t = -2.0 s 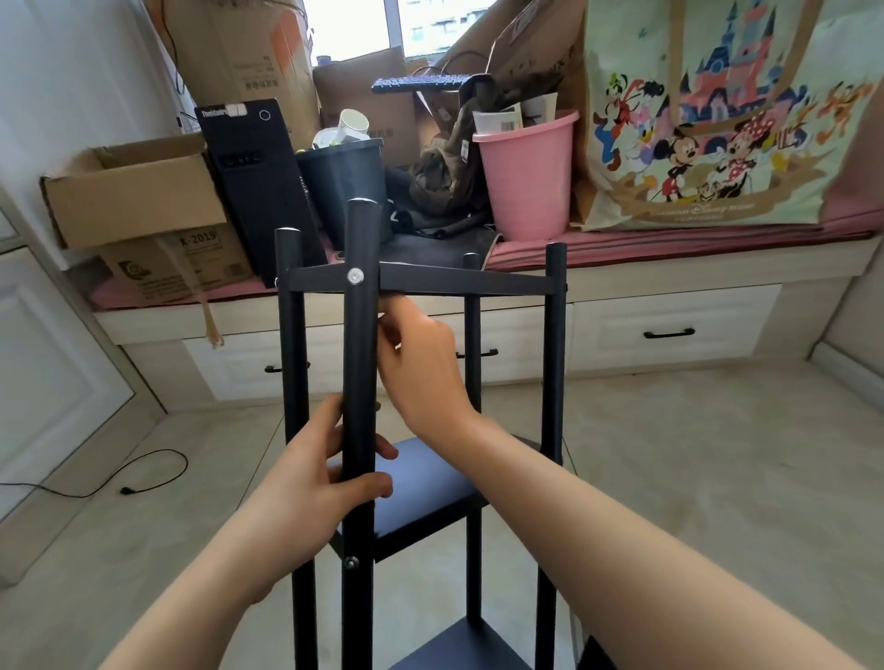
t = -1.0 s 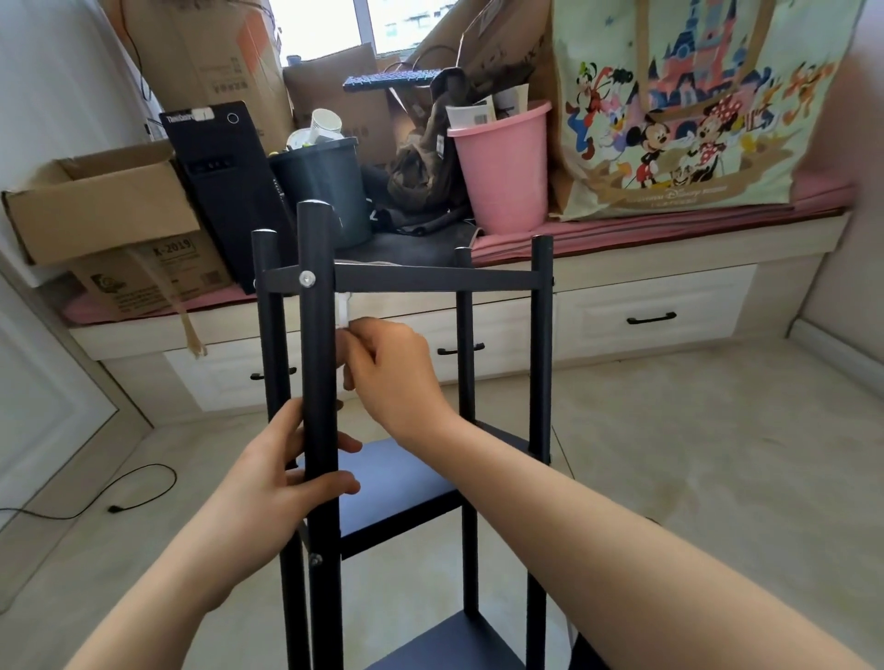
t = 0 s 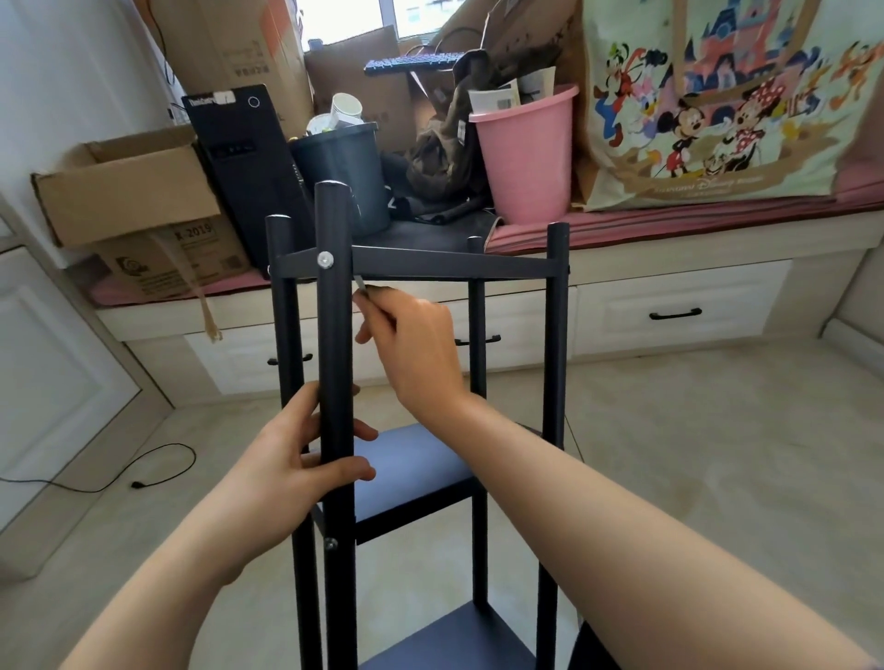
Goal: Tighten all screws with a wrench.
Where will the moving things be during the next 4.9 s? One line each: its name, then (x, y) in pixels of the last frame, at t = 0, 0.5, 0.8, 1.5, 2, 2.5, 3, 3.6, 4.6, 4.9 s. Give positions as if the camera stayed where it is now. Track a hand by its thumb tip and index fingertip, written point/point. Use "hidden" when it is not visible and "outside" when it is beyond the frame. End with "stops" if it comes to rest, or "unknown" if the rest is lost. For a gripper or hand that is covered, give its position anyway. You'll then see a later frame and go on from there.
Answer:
black three-tier shelf rack: (409, 464) (408, 470) (421, 467) (428, 465) (423, 471) (417, 470) (434, 464) stops
small silver wrench: (362, 287) (375, 291) (382, 294) (387, 289) (383, 296) (379, 303) (396, 288) (389, 285) (476, 351) (576, 325)
left hand: (369, 459)/(364, 392) (377, 457)/(373, 390) (379, 463)/(376, 396) (388, 462)/(383, 387) (387, 464)/(386, 379) (384, 460)/(379, 373) (394, 459)/(386, 371) (389, 461)/(387, 377) (346, 455)/(348, 382) (332, 443)/(333, 379)
right hand: (369, 295)/(362, 321) (359, 298)/(351, 330) (385, 309)/(380, 325) (387, 298)/(389, 334) (385, 289)/(380, 309) (380, 311)/(387, 343) (405, 307)/(391, 327) (388, 296)/(389, 324) (483, 366)/(487, 396) (578, 340)/(575, 369)

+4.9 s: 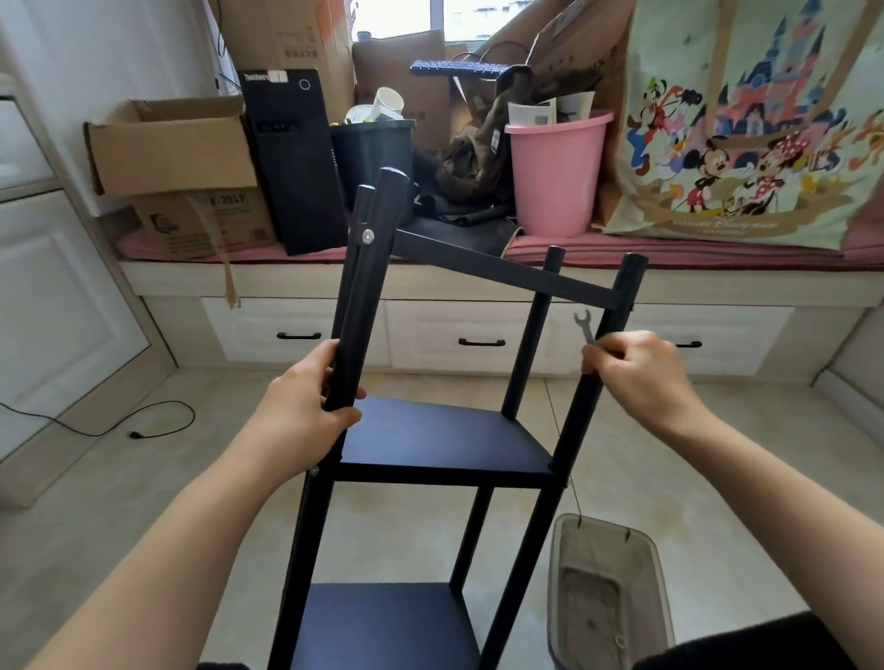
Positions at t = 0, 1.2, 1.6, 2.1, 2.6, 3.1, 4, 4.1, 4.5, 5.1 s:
black three-tier shelf rack: (439, 438) (426, 439) (424, 436) (387, 437) (389, 426) (441, 449) (433, 460) (434, 464) (429, 469) (433, 476)
small silver wrench: (587, 332) (521, 333) (469, 317) (418, 296) (438, 270) (434, 280) (429, 283) (423, 290) (426, 283) (432, 278)
left hand: (351, 407)/(360, 349) (312, 415)/(296, 382) (352, 363)/(311, 315) (493, 408)/(490, 400) (461, 407)/(462, 401) (422, 408)/(418, 374) (402, 380)/(393, 332) (406, 385)/(398, 336) (401, 389)/(392, 340) (407, 398)/(397, 344)
right hand: (587, 346)/(581, 371) (513, 350)/(507, 372) (466, 345)/(457, 366) (411, 323)/(395, 338) (425, 296)/(406, 315) (428, 307)/(405, 324) (435, 306)/(414, 326) (430, 312)/(409, 331) (430, 304)/(411, 323) (429, 289)/(410, 310)

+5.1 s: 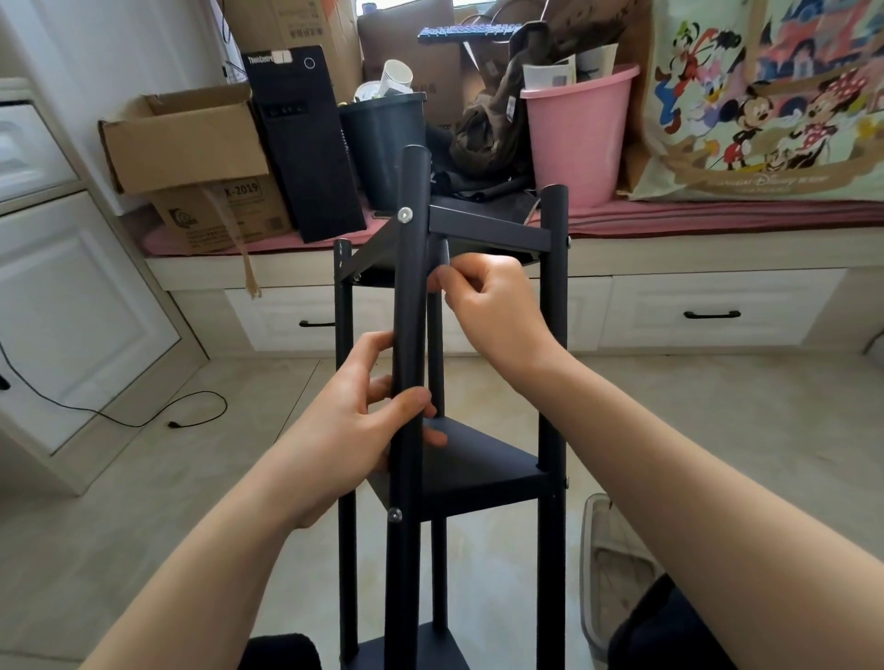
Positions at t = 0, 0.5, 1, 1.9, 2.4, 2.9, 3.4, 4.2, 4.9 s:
small silver wrench: (446, 256) (437, 251) (451, 257) (443, 256) (446, 260) (448, 264) (452, 257) (423, 255) (422, 286)
left hand: (425, 383)/(412, 328) (429, 389)/(422, 333) (429, 389)/(417, 333) (431, 391)/(422, 333) (436, 397)/(427, 331) (421, 390)/(413, 331) (423, 393)/(417, 334) (412, 402)/(407, 337) (406, 385)/(396, 329)
right hand: (443, 267)/(424, 291) (424, 260)/(413, 293) (448, 271)/(439, 300) (434, 268)/(430, 296) (417, 269)/(401, 276) (452, 284)/(446, 314) (457, 269)/(449, 303) (414, 270)/(409, 298) (422, 306)/(408, 325)

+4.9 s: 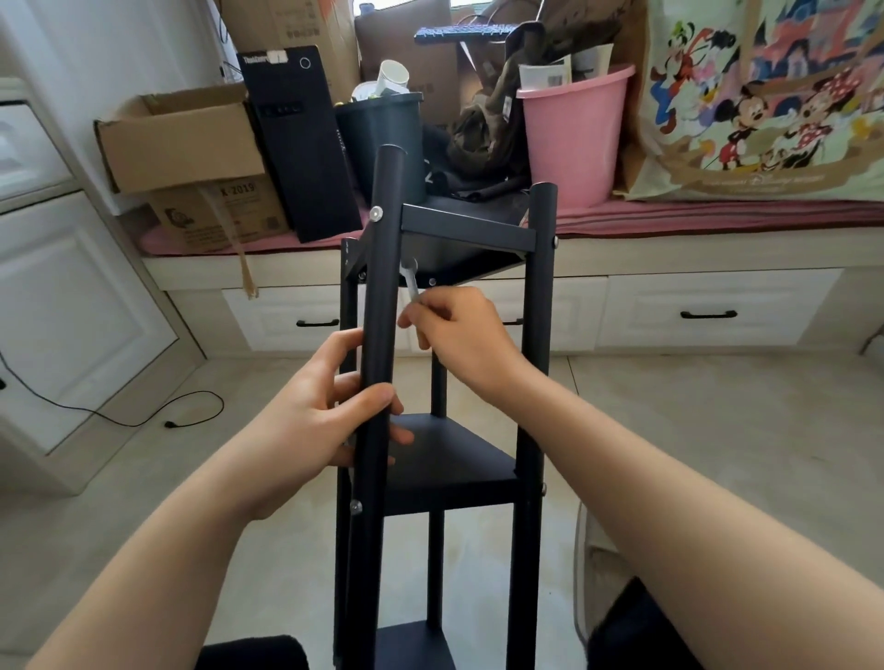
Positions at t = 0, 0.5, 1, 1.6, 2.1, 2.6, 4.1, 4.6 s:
black three-tier shelf rack: (431, 456) (459, 460) (450, 444) (447, 442) (422, 439) (442, 435) stops
small silver wrench: (412, 285) (441, 272) (468, 252) (465, 243) (443, 348) (480, 493) (437, 456) (422, 451)
left hand: (394, 384)/(385, 328) (438, 412)/(428, 368) (421, 473)/(401, 459) (432, 504)/(438, 495) (407, 484)/(408, 470) (428, 492)/(411, 472) (407, 491)/(396, 462) (400, 495)/(393, 464)
right hand: (412, 305)/(398, 324) (435, 301)/(426, 328) (456, 284)/(441, 295) (441, 271)/(420, 275) (443, 367)/(430, 387) (480, 509)/(463, 536) (446, 470)/(429, 493) (418, 469)/(406, 482)

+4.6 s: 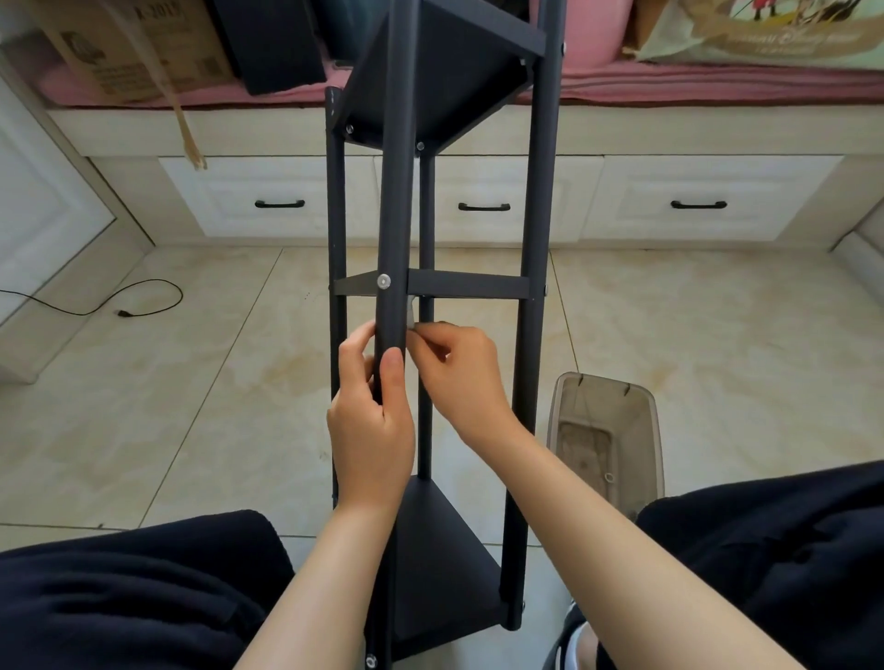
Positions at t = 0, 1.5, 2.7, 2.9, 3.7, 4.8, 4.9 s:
small silver wrench: (410, 312) (396, 311) (407, 320) (411, 322) (409, 316) (428, 346) (431, 349)
left hand: (388, 351)/(379, 321) (373, 356)/(366, 324) (383, 356)/(377, 325) (385, 359)/(378, 325) (381, 361)/(374, 324) (369, 366)/(360, 334) (372, 368)/(361, 335)
right hand: (405, 330)/(393, 344) (398, 323)/(386, 343) (403, 336)/(392, 357) (411, 338)/(401, 366) (406, 327)/(393, 332) (423, 362)/(410, 365) (435, 368)/(421, 378)

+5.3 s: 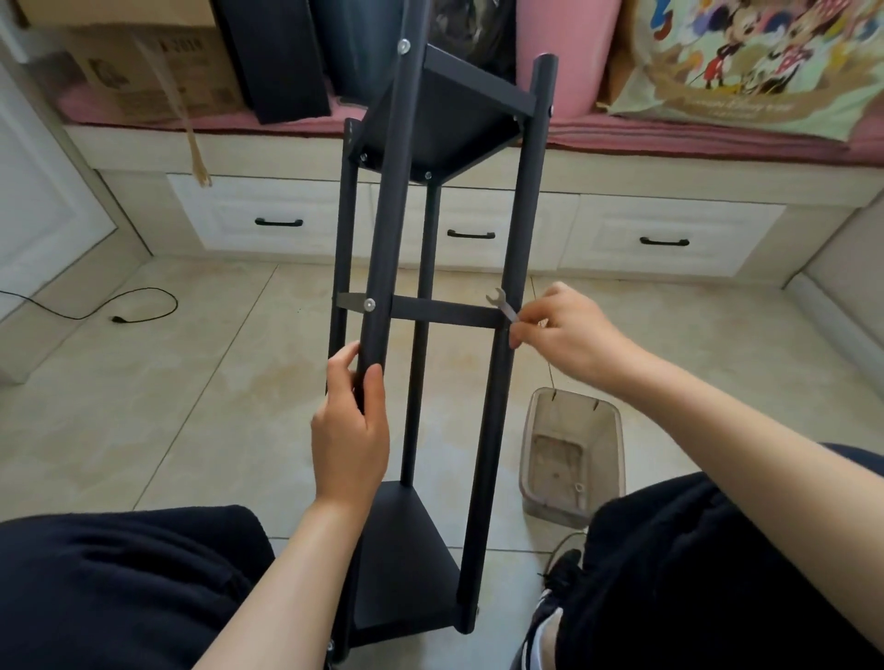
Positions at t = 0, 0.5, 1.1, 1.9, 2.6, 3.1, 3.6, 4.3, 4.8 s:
black three-tier shelf rack: (420, 309) (418, 309) (417, 301) (406, 298) (419, 308) (414, 309) (416, 307) (440, 307) (446, 306)
small silver wrench: (506, 307) (481, 248) (469, 240) (405, 232) (404, 222) (423, 244) (441, 359) (430, 333) (440, 330)
left hand: (370, 367)/(360, 347) (354, 369)/(336, 346) (338, 358)/(330, 340) (417, 377)/(425, 363) (402, 385)/(424, 383) (396, 384)/(401, 367) (385, 381)/(387, 367) (404, 379)/(401, 351) (414, 379)/(409, 348)
right hand: (511, 323)/(507, 345) (474, 274)/(471, 292) (461, 271)/(452, 284) (398, 252)/(389, 271) (396, 256)/(386, 268) (416, 277)/(408, 292) (435, 377)/(430, 390) (420, 344)/(411, 363) (430, 340)/(419, 346)

